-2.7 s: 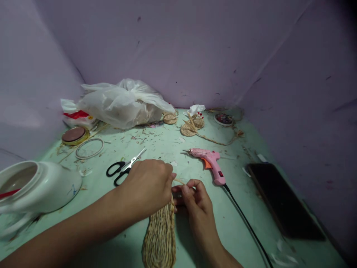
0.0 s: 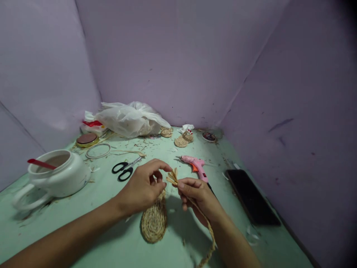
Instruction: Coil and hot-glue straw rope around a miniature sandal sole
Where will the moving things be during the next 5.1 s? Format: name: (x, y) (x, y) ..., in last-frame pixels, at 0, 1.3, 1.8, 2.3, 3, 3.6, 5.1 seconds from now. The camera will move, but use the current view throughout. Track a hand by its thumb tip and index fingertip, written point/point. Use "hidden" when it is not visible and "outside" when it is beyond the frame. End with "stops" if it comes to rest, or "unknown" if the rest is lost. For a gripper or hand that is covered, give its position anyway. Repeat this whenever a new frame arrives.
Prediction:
long braided straw rope: (208, 225) (208, 236) (209, 238) (208, 248) (212, 247) (212, 240) (206, 239)
left hand: (164, 183)/(171, 175) (168, 197)/(168, 202) (166, 195)/(174, 197) (174, 189)/(166, 190) (174, 197)/(167, 198) (170, 176)/(166, 178) (169, 204)/(172, 198)
right hand: (176, 185)/(176, 188) (174, 188)/(171, 191) (174, 189)/(174, 191) (170, 195)/(172, 196) (163, 203)/(169, 199) (174, 185)/(175, 195) (176, 201)/(168, 210)

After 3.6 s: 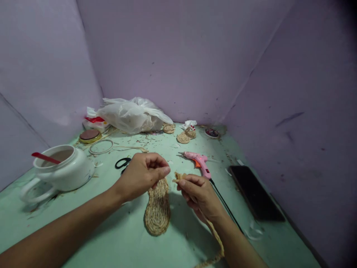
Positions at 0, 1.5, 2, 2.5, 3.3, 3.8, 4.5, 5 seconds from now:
long braided straw rope: (216, 234) (211, 233) (214, 244) (203, 237) (207, 214) (204, 218) (186, 173) (183, 177)
black-handled scissors: (124, 164) (124, 164) (124, 164) (124, 164) (134, 160) (148, 169) (180, 187) (179, 190)
left hand: (173, 171)/(170, 172) (173, 198)/(176, 192) (182, 188)/(182, 180) (176, 192)/(175, 195) (128, 171)/(134, 164) unknown
right hand: (177, 180)/(179, 190) (180, 195)/(172, 205) (173, 186)/(179, 205) (176, 191)/(172, 203) (186, 171)/(182, 175) (186, 170)/(182, 175) (188, 175)/(186, 192) (184, 183)/(180, 195)

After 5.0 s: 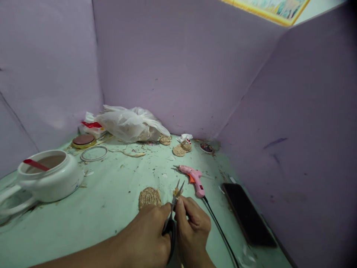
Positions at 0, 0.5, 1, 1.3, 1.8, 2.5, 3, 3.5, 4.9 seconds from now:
long braided straw rope: (177, 194) (178, 192) (188, 259) (183, 261) (198, 254) (193, 244) (195, 245) (195, 249) outside
black-handled scissors: (173, 208) (171, 205) (167, 202) (168, 204) (152, 173) (166, 199) (145, 167) hidden (113, 165)
left hand: (166, 234)/(174, 232) (167, 221)/(173, 225) (161, 220)/(164, 209) (158, 222)/(167, 215) (154, 186)/(152, 185) (160, 211)/(166, 216) (140, 177)/(143, 179) unknown
right hand: (178, 200)/(172, 213) (177, 201)/(172, 212) (184, 191)/(180, 201) (180, 195)/(177, 203) (182, 187)/(177, 195) (181, 189)/(178, 203) (179, 189)/(175, 198) (171, 195)/(168, 205) (164, 206)/(160, 220)

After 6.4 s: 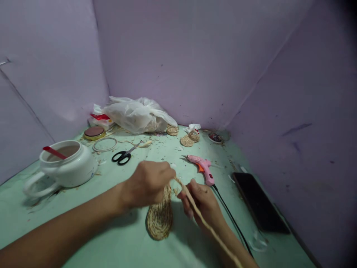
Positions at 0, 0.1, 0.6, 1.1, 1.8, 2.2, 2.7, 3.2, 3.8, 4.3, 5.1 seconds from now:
woven straw sandal sole: (160, 213) (160, 213) (160, 206) (155, 207) (151, 198) (150, 201) (158, 204) stops
long braided straw rope: (208, 226) (223, 177) (140, 130) (145, 143) (142, 146) (146, 148) (158, 149) (164, 154) (170, 145) (123, 159) (110, 167)
left hand: (164, 176)/(168, 180) (152, 151)/(155, 156) (140, 153)/(141, 155) (141, 158)/(143, 163) (137, 163)/(140, 171) (138, 166)/(143, 174) (133, 166)/(135, 169) (144, 170)/(144, 179) (154, 159)/(151, 170) (157, 167)/(174, 157) (163, 172)/(158, 179)
right hand: (187, 179)/(181, 198) (187, 177)/(181, 192) (159, 219)/(172, 188) (169, 218)/(175, 185) (165, 189)/(166, 171) (163, 196)/(158, 174) (174, 184)/(177, 170) (171, 197)/(175, 199) (158, 164)/(152, 167) (164, 169)/(159, 171) (162, 172)/(162, 173)

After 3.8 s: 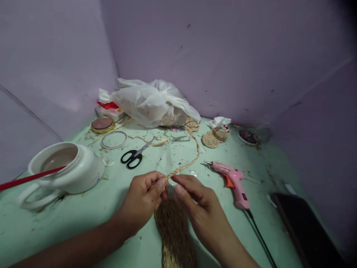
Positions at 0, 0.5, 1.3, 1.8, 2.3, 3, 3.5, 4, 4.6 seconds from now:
long braided straw rope: (195, 158) (130, 176) (113, 185) (134, 203) stops
pink hot glue gun: (232, 178) (232, 178) (232, 178) (231, 177) (225, 180) (212, 187) stops
left hand: (172, 178)/(167, 191) (178, 197)/(203, 182) (183, 193)/(175, 203) (171, 172)/(167, 175) (169, 172)/(167, 173) (169, 174)/(169, 175) (169, 174)/(168, 175) (170, 174)/(169, 175) (172, 174)/(169, 176)
right hand: (178, 186)/(169, 187) (185, 191)/(177, 193) (181, 192)/(181, 194) (241, 188)/(247, 202) unknown

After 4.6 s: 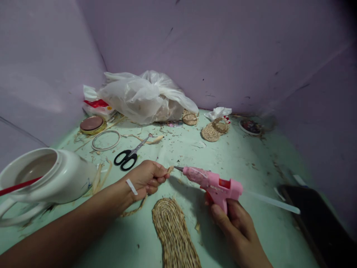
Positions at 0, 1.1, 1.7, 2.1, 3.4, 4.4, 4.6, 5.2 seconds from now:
woven straw sandal sole: (174, 234) (174, 234) (174, 234) (169, 226) stops
long braided straw rope: (128, 213) (127, 214) (101, 184) (100, 185) (95, 217) (94, 212) (92, 212) (90, 214)
pink hot glue gun: (216, 185) (214, 186) (253, 178) stops
left hand: (170, 173)/(166, 176) (167, 173)/(165, 175) (171, 176)/(167, 186) (171, 176)/(168, 186) (161, 202)/(160, 218) (160, 221)/(161, 226) (161, 219)/(162, 224) (157, 213)/(159, 222)
right hand: (212, 204)/(206, 204) (211, 202)/(205, 199) (265, 191)/(266, 192) (178, 248)/(174, 241) (174, 243)/(175, 231) (177, 237)/(168, 211) (178, 236)/(167, 206) (179, 238)/(168, 201)

